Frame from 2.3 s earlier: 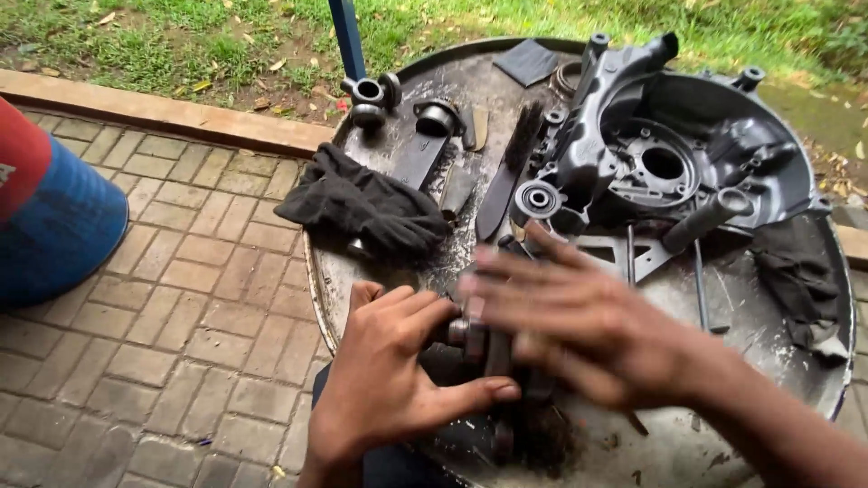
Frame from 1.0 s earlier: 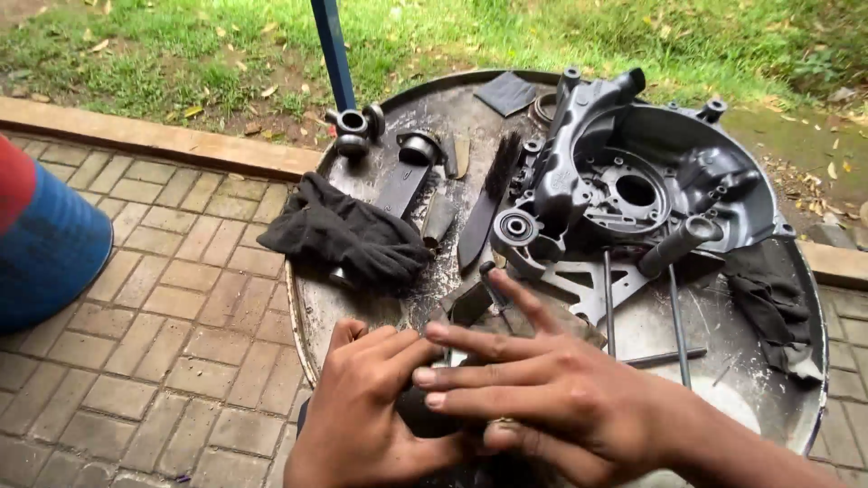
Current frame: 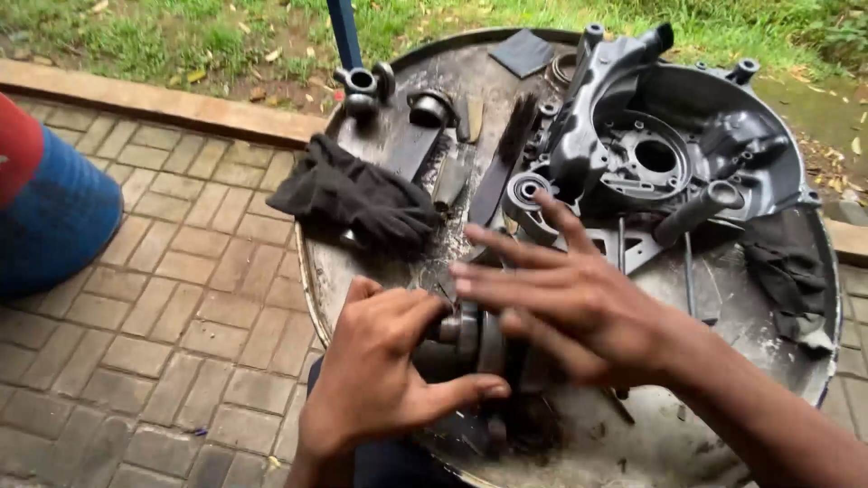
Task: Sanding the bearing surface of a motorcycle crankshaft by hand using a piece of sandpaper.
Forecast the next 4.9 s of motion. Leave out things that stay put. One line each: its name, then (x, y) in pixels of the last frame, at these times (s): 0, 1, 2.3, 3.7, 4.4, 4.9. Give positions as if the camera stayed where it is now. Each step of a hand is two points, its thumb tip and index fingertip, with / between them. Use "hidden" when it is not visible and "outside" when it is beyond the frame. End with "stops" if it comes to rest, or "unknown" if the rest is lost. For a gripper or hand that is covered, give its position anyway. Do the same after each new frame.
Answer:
steel motorcycle crankshaft: (486, 342) (478, 358) (480, 367) (497, 363) (502, 363) (505, 333)
folded gray sandpaper: hidden hidden hidden (515, 296) (517, 262) (522, 283)
left hand: (508, 393)/(441, 341) (508, 413)/(463, 325) (509, 417)/(439, 363) (520, 426)/(454, 338) (513, 426)/(447, 335) (500, 378)/(451, 312)
right hand: (502, 323)/(454, 290) (507, 364)/(451, 332) (522, 377)/(458, 356) (508, 347)/(479, 310) (495, 315)/(482, 264) (534, 297)/(519, 266)

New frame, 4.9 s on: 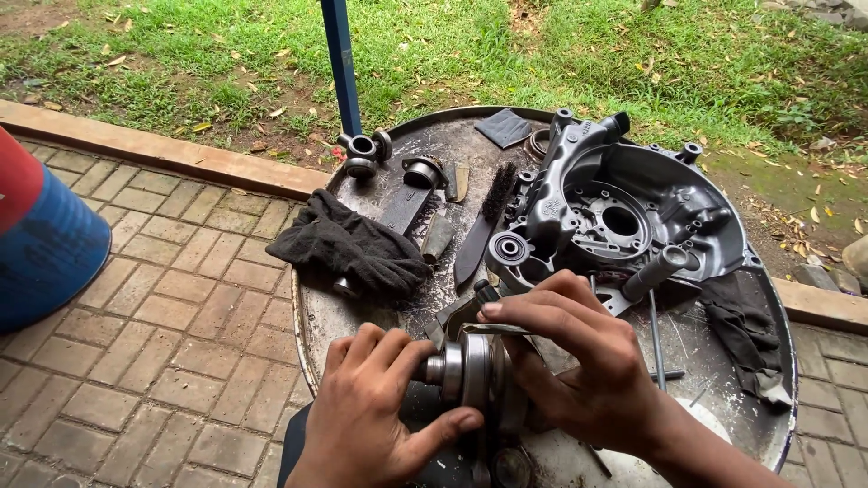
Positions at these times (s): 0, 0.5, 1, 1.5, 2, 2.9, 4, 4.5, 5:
steel motorcycle crankshaft: (483, 377) (477, 381) (458, 385) (457, 375) (444, 377) (471, 397) (484, 372) (482, 361) (477, 369)
folded gray sandpaper: (496, 328) (511, 353) (464, 375) (465, 368) (457, 407) (455, 363) (521, 325) (512, 307) (499, 344)
left hand: (478, 421)/(434, 356) (489, 443)/(440, 358) (487, 423)/(440, 367) (489, 430)/(443, 356) (461, 428)/(429, 365) (486, 428)/(431, 369) (484, 427)/(434, 364) (484, 400)/(425, 364) (490, 435)/(426, 359)
right hand: (507, 341)/(493, 312) (517, 372)/(509, 343) (472, 410)/(433, 373) (476, 380)/(449, 319) (476, 399)/(436, 363) (491, 351)/(447, 316) (539, 347)/(570, 331) (516, 315)/(508, 259) (479, 325)/(486, 301)

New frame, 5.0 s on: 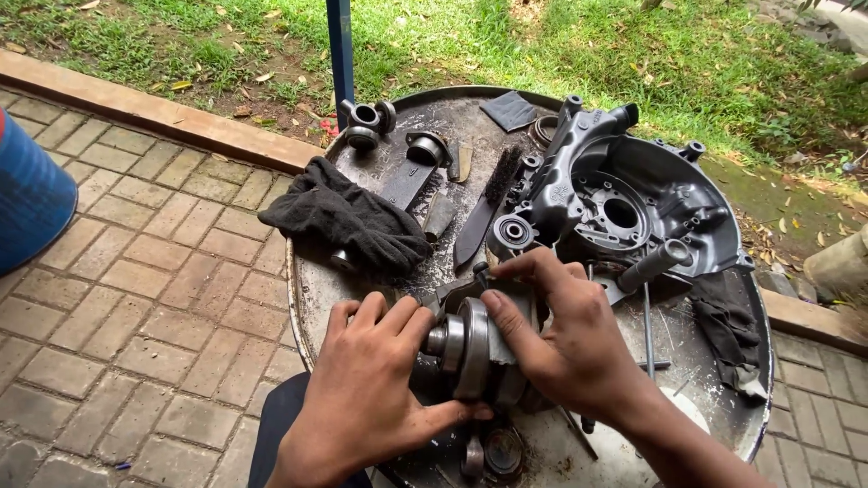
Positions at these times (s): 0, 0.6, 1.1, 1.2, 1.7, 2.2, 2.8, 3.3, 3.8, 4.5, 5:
steel motorcycle crankshaft: (480, 350) (464, 353) (466, 358) (461, 355) (447, 362) (461, 358) (458, 348) (467, 365) (471, 368) (475, 370) (482, 372)
folded gray sandpaper: (507, 325) (479, 361) (482, 367) (477, 384) (466, 394) (483, 367) (478, 385) (491, 374) (492, 356) (506, 360) (519, 356)
left hand: (491, 415)/(429, 337) (484, 410)/(425, 350) (487, 418)/(422, 355) (474, 417)/(425, 355) (477, 413)/(422, 369) (490, 418)/(428, 356) (478, 413)/(423, 356) (476, 426)/(427, 361) (477, 425)/(428, 361) (482, 429)/(433, 356) (482, 424)/(430, 366)
right hand: (489, 305)/(496, 282) (469, 317)/(475, 319) (472, 317)/(481, 335) (466, 340)/(474, 350) (454, 348)/(449, 344) (475, 324)/(485, 336) (470, 348)/(466, 346) (476, 324)/(487, 332) (464, 319)/(471, 325) (464, 326)/(470, 327) (476, 318)/(479, 319)

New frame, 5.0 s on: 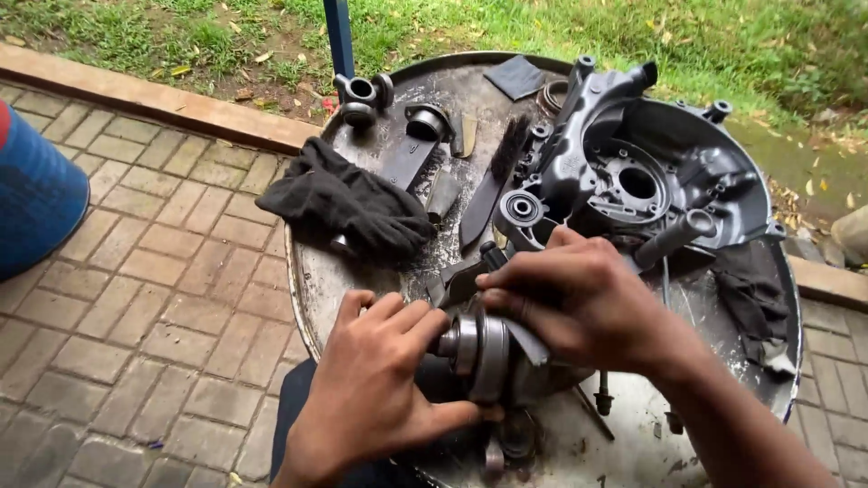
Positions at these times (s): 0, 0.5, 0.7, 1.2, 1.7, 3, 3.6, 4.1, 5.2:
steel motorcycle crankshaft: (491, 355) (486, 356) (487, 355) (505, 352) (506, 354) (498, 379) (484, 359) (464, 358) (459, 370)
folded gray sandpaper: (529, 340) (521, 372) (522, 360) (571, 280) (546, 279) (506, 339) (489, 329) (489, 357) hidden
left hand: (492, 408)/(437, 350) (501, 419)/(439, 352) (501, 414)/(443, 346) (501, 413)/(444, 351) (503, 419)/(449, 337) (500, 433)/(451, 338) (486, 391)/(449, 313) (503, 403)/(455, 333) (492, 397)/(465, 296)
right hand: (483, 302)/(486, 302) (490, 324)/(490, 327) (479, 323)/(487, 315) (581, 252)/(562, 235) (593, 310)/(568, 282) (536, 349)/(516, 335) (479, 405)/(457, 293) (499, 378)/(454, 320) (511, 392)/(458, 348)

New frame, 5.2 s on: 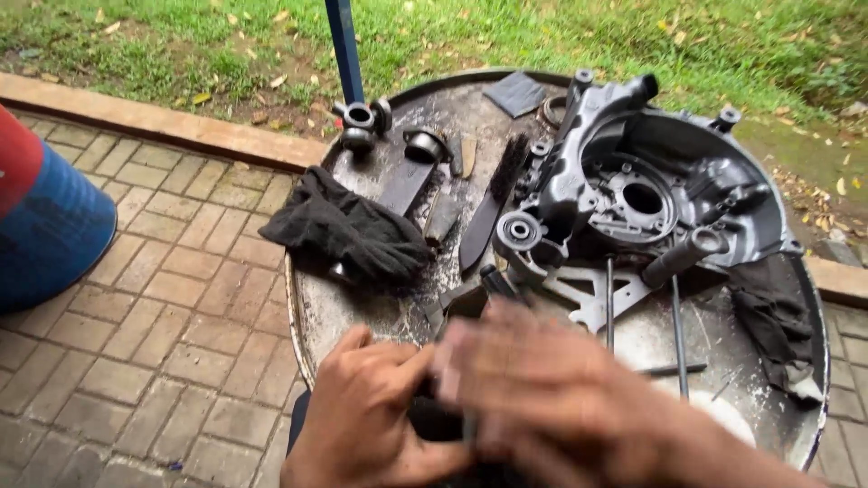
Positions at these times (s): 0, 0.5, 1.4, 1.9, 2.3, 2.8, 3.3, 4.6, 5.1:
steel motorcycle crankshaft: (454, 413) (447, 415) (471, 393) (458, 397) (455, 395) (446, 400) (442, 407) (505, 394) (492, 401)
folded gray sandpaper: hidden hidden (470, 378) (465, 410) (469, 403) (457, 427) (449, 407) (570, 321) (525, 371)
left hand: (488, 443)/(460, 334) (492, 464)/(430, 389) (496, 451)/(440, 384) (493, 448)/(453, 381) (496, 467)/(443, 384) (470, 449)/(438, 393) (490, 465)/(446, 384) (493, 461)/(443, 372) (497, 467)/(446, 371)
right hand: (502, 443)/(447, 395) (491, 437)/(436, 403) (491, 389)/(448, 357) (497, 404)/(444, 379) (501, 408)/(456, 364) (494, 434)/(440, 384) (486, 407)/(445, 358) (556, 330)/(596, 353) (519, 398)/(503, 355)

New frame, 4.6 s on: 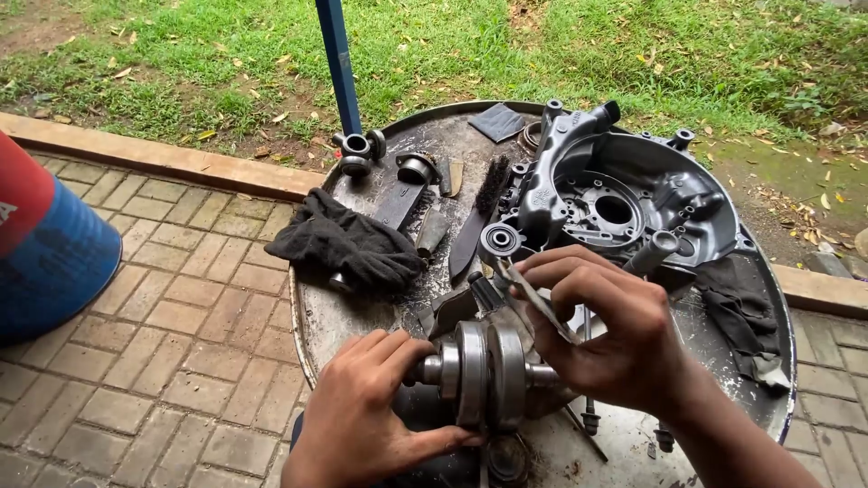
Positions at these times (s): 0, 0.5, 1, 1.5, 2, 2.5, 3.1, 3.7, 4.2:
steel motorcycle crankshaft: (488, 375) (476, 381) (481, 371) (481, 371) (486, 371) (482, 350) (472, 353) (482, 353) (451, 350)
folded gray sandpaper: (534, 298) (501, 347) (479, 333) (505, 319) (523, 337) (522, 331) (488, 317) (487, 310) (433, 363)
right hand: (523, 307)/(557, 324) (496, 370)/(482, 335) (488, 346)/(477, 324) (523, 338)/(500, 313) (529, 363)/(528, 334) (519, 342)/(533, 330) (489, 336)/(454, 295) (493, 324)/(455, 277) (447, 371)/(412, 319)

